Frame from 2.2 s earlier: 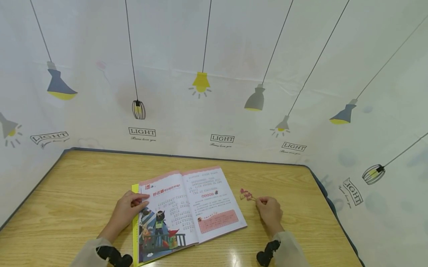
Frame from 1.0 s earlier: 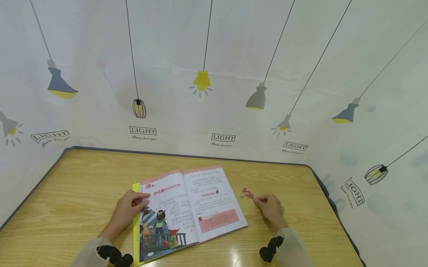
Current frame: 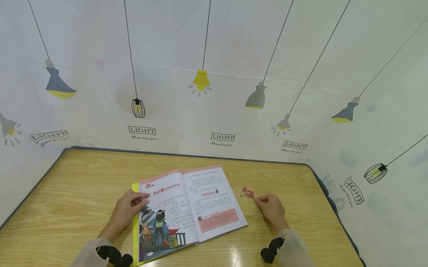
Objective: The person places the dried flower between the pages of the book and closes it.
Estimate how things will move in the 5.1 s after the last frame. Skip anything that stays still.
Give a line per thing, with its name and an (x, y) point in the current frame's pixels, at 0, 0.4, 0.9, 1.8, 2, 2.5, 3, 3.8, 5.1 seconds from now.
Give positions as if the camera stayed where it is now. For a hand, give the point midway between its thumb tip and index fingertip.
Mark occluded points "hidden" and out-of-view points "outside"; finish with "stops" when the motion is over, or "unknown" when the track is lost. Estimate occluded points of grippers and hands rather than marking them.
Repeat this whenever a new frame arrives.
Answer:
pink dried flower sprig: (250, 195) (253, 195) (250, 193) (222, 189) (219, 190) (213, 191) stops
right hand: (254, 197) (258, 196) (255, 193) (228, 190) (224, 190) (219, 191) (220, 191) (232, 195) (235, 193)

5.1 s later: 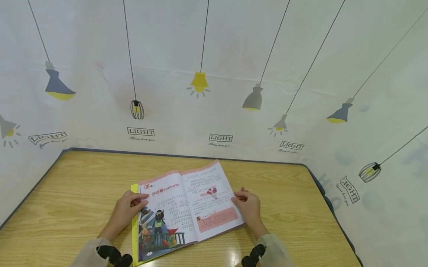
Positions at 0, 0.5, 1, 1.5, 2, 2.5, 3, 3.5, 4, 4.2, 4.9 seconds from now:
right hand: (233, 193) (234, 193) (234, 188) (231, 184) (225, 182) (213, 180) (200, 183) (191, 185) (185, 186) stops

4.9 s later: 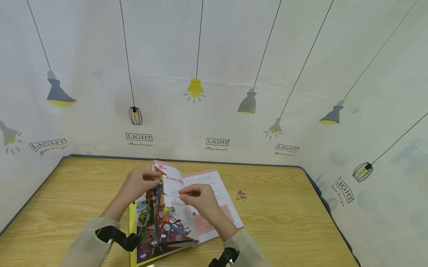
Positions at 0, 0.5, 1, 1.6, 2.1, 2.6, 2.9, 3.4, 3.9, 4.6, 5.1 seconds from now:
pink dried flower sprig: (241, 195) (241, 195) (241, 195) (241, 195) (241, 195) (240, 196) (241, 197) (241, 197) (241, 197) (241, 194) (229, 191)
left hand: (164, 176) (154, 185) (151, 194) (151, 198) stops
right hand: (182, 191) (204, 194) (230, 195) (242, 196) (239, 194) (242, 197) (244, 197) (243, 198) (243, 199) (245, 195) (233, 193)

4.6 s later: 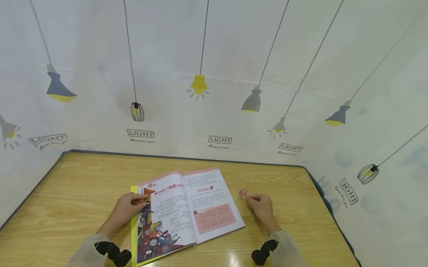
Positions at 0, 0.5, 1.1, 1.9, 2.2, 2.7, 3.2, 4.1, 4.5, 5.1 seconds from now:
pink dried flower sprig: (243, 194) (231, 190) (215, 191) (213, 194) stops
left hand: (151, 196) (151, 196) (151, 196) (151, 196) (151, 196) (152, 196) (151, 196) (152, 198) (142, 202) (142, 202)
right hand: (247, 195) (235, 192) (219, 193) (216, 194) (217, 194) (221, 193) (226, 191) stops

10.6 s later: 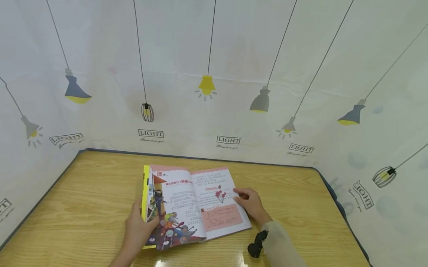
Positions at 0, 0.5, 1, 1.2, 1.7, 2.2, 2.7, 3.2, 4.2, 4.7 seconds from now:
yellow children's book: (197, 206) (199, 203) (208, 202) (211, 203) (214, 202) (216, 203) (216, 203) (216, 199) (218, 201) (218, 203)
left hand: (155, 203) (164, 192) (185, 183) (192, 181) (201, 179) (208, 178) (218, 176) (224, 187) (209, 212) (206, 212)
right hand: (234, 190) (234, 190) (234, 190) (234, 191) (226, 167) (205, 157) (210, 159) (219, 161) (234, 180) (232, 186)

